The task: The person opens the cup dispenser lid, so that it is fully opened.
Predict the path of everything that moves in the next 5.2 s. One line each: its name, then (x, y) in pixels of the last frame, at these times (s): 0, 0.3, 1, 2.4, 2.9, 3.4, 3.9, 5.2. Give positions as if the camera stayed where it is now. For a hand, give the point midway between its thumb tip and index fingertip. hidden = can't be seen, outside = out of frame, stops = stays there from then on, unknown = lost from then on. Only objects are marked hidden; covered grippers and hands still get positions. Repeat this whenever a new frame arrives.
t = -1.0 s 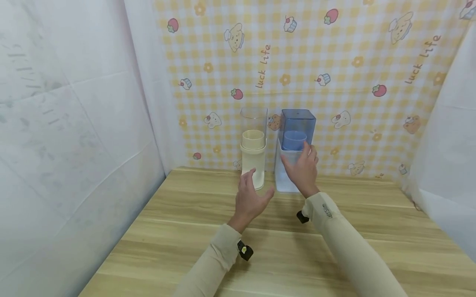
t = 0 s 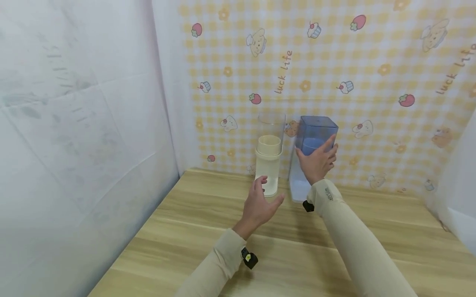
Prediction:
light blue cup dispenser base: (306, 167) (306, 167) (306, 172) (308, 194) (307, 204) (306, 215) (306, 231) (307, 241)
translucent blue-gray square lid: (317, 137) (317, 137) (316, 141) (318, 157) (317, 166) (316, 176) (315, 190) (318, 200)
left hand: (273, 186) (272, 187) (276, 191) (281, 196) (281, 198) (280, 203) (282, 206) (289, 216)
right hand: (315, 140) (315, 141) (315, 144) (324, 166) (328, 176) (331, 189) (332, 200) (336, 204)

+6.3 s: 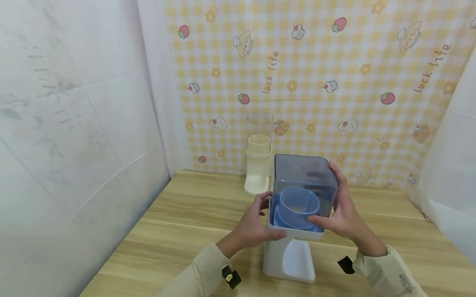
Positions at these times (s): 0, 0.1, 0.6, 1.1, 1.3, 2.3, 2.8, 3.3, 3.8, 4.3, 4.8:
light blue cup dispenser base: (295, 233) (295, 232) (295, 235) (294, 235) (295, 234) (293, 233) (293, 232) (293, 229) (290, 223) (287, 220) (286, 218)
translucent blue-gray square lid: (303, 192) (303, 192) (303, 193) (304, 192) (304, 190) (341, 179) (363, 189) (370, 206) (365, 216) (354, 219) (355, 226)
left hand: (278, 212) (278, 212) (279, 212) (279, 213) (279, 212) (277, 214) (277, 213) (275, 209) (273, 202) (271, 201) (270, 199)
right hand: (316, 191) (316, 192) (318, 196) (317, 192) (317, 189) (356, 189) (386, 190) (393, 199) (385, 206) (374, 213) (381, 213)

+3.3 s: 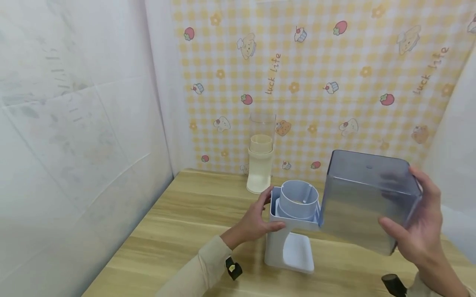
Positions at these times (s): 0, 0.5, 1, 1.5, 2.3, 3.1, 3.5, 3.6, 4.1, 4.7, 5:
light blue cup dispenser base: (295, 225) (292, 219) (289, 216) (288, 215) (287, 207) (286, 202) (286, 201) (287, 200) (286, 200) stops
translucent blue-gray square lid: (369, 200) (364, 211) (354, 215) (355, 221) (350, 232) (344, 234) (330, 238) (329, 239) (321, 244) stops
left hand: (277, 205) (275, 199) (274, 198) (273, 196) (269, 192) (272, 191) (278, 191) stops
right hand: (390, 193) (384, 201) (373, 208) (380, 209) (370, 215) (363, 218) (348, 228) (345, 229) (335, 235) (333, 234) (331, 233)

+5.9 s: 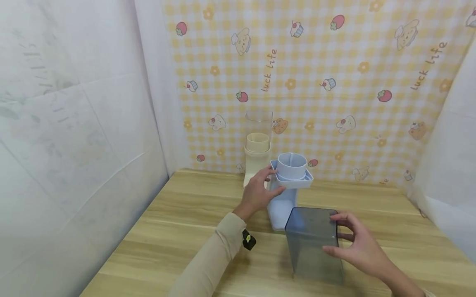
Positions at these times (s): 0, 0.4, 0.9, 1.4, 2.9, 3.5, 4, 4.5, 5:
light blue cup dispenser base: (288, 190) (289, 187) (289, 182) (290, 179) (293, 170) (294, 167) stops
translucent blue-gray square lid: (314, 243) (312, 243) (311, 238) (312, 233) (310, 219) (309, 216) (307, 213) (306, 211) (304, 206)
left hand: (279, 180) (279, 175) (281, 171) (282, 168) (283, 159) (284, 157) (284, 156) (282, 159) (272, 180)
right hand: (326, 234) (324, 233) (323, 229) (325, 227) (322, 216) (322, 213) (319, 209) (317, 206) (316, 200)

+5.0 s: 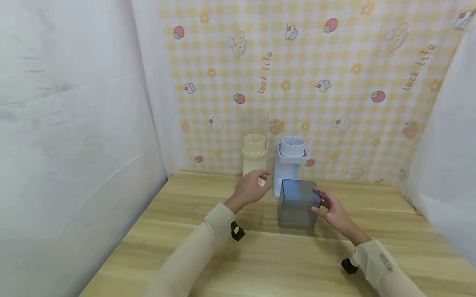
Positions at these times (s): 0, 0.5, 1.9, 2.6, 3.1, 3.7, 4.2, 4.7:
translucent blue-gray square lid: (299, 204) (297, 201) (290, 196) (286, 200) stops
left hand: (269, 179) (264, 197) (253, 200) (246, 187) (247, 186) (245, 189) (243, 190) (243, 194)
right hand: (311, 199) (310, 197) (306, 184) (283, 155) (268, 139) (258, 127) (251, 129) (251, 132)

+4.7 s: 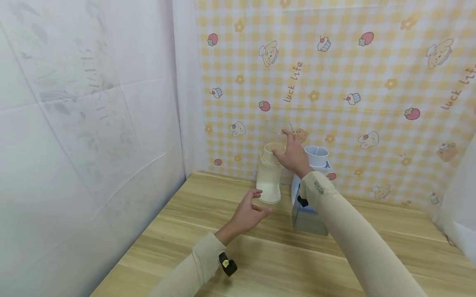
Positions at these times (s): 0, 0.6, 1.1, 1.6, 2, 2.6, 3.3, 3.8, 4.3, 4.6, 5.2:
cream cup dispenser with clear lid: (274, 162) (269, 164) (265, 166) (267, 173) (269, 180) (276, 199) (294, 220) (306, 230) stops
left hand: (265, 201) (263, 202) (260, 201) (255, 200) (246, 198) (251, 202) (263, 210) (274, 222) (281, 216) (283, 215) (287, 218)
right hand: (276, 140) (277, 143) (271, 145) (273, 145) (278, 152) (292, 168) (315, 187) (332, 195) (332, 195) (334, 194) (335, 201)

